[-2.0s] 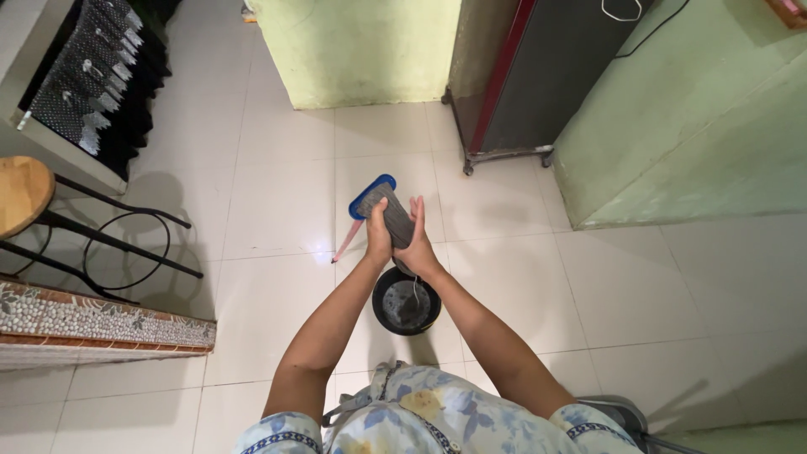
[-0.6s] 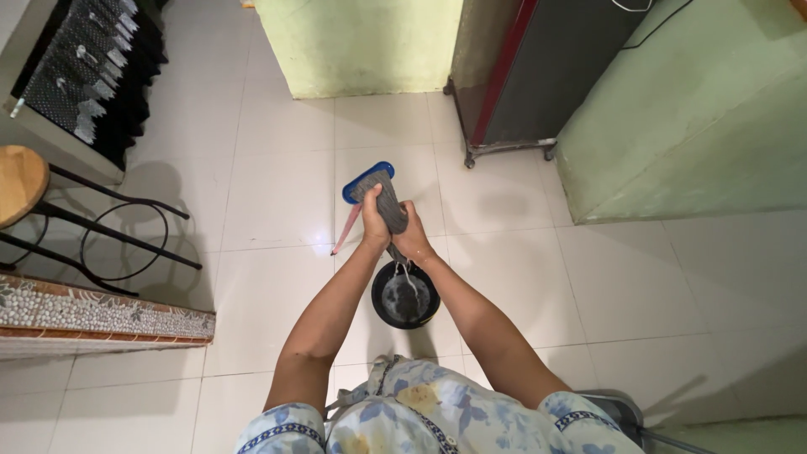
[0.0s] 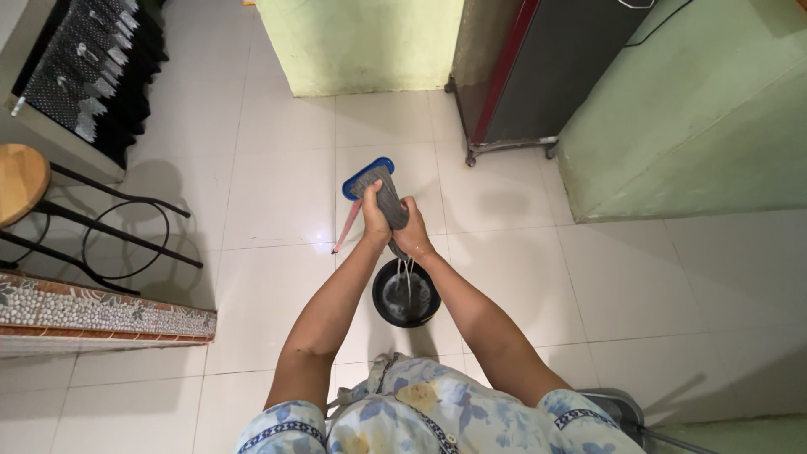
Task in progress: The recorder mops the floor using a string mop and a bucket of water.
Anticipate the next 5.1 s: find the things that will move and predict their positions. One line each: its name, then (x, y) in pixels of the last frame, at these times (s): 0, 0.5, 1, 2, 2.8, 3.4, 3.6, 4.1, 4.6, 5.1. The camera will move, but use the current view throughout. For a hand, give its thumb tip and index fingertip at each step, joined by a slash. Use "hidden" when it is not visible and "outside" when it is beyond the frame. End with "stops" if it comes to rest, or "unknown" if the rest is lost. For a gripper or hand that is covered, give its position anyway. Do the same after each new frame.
string mop with red handle and blue head: (375, 193) (376, 191) (371, 186) (365, 185) (367, 176) (364, 174) stops
left hand: (375, 182)/(389, 188) (377, 181)/(389, 186) (391, 197)/(397, 176) (386, 188)/(396, 186) (375, 175)/(388, 177) (371, 175)/(385, 178) stops
right hand: (387, 216)/(396, 205) (389, 214)/(400, 203) (385, 216)/(400, 193) (379, 231)/(418, 182) (380, 215)/(396, 189) (383, 209)/(392, 192) (383, 208)/(392, 193) (382, 219)/(404, 178) (387, 213)/(388, 202) (385, 214)/(385, 195)

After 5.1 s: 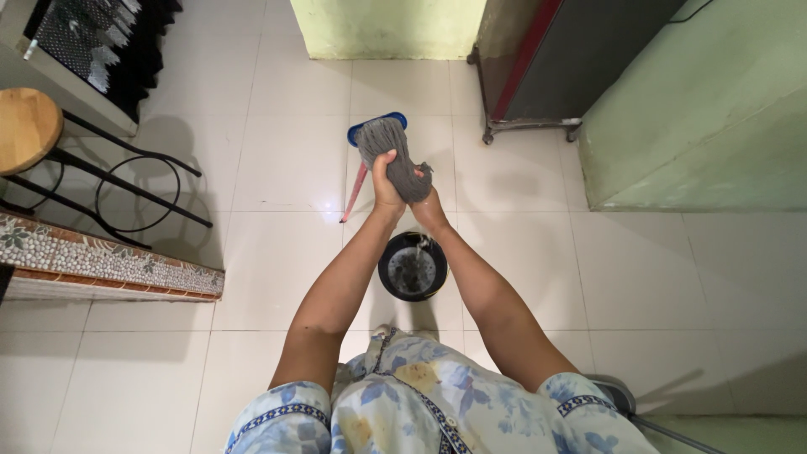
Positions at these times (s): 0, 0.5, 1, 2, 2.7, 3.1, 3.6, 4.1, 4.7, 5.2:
string mop with red handle and blue head: (380, 148) (379, 148) (381, 148) (410, 150) (403, 188) (375, 197) (390, 145) (430, 120) (460, 200) (447, 221)
left hand: (390, 152)/(407, 157) (389, 151)/(406, 155) (390, 152)/(407, 155) (491, 151)/(480, 149) (364, 226)/(351, 215) (374, 206)/(360, 210) (420, 144)/(418, 145) (442, 151)/(451, 138) (493, 194)/(483, 184) (474, 271)/(469, 267)
right hand: (401, 189)/(403, 170) (404, 190)/(404, 178) (408, 190)/(408, 177) (380, 186)/(385, 186) (444, 136)/(449, 139) (465, 138)/(468, 140) (344, 169)/(339, 117) (423, 118)/(425, 91) (446, 197)/(453, 189) (431, 198)/(430, 186)

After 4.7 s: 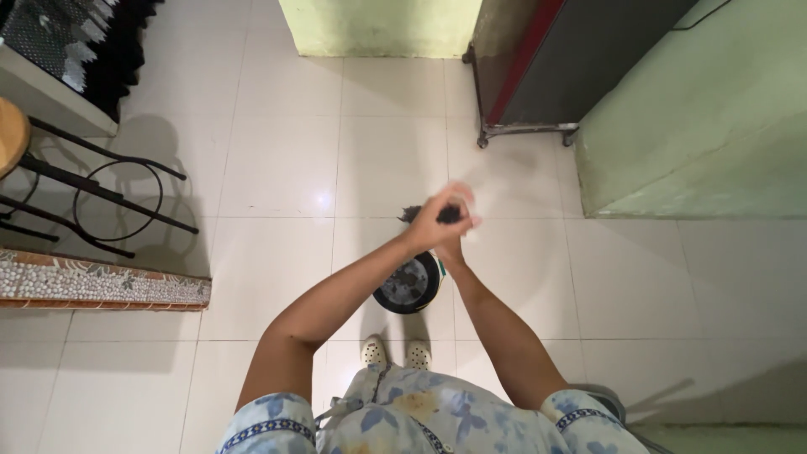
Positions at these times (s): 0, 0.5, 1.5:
string mop with red handle and blue head: (445, 219) (433, 239) (313, 225)
left hand: (477, 220)/(468, 209) (459, 294)/(453, 290) (324, 255)/(314, 261)
right hand: (432, 213)/(439, 204) (417, 212)/(416, 199) (309, 246)/(315, 244)

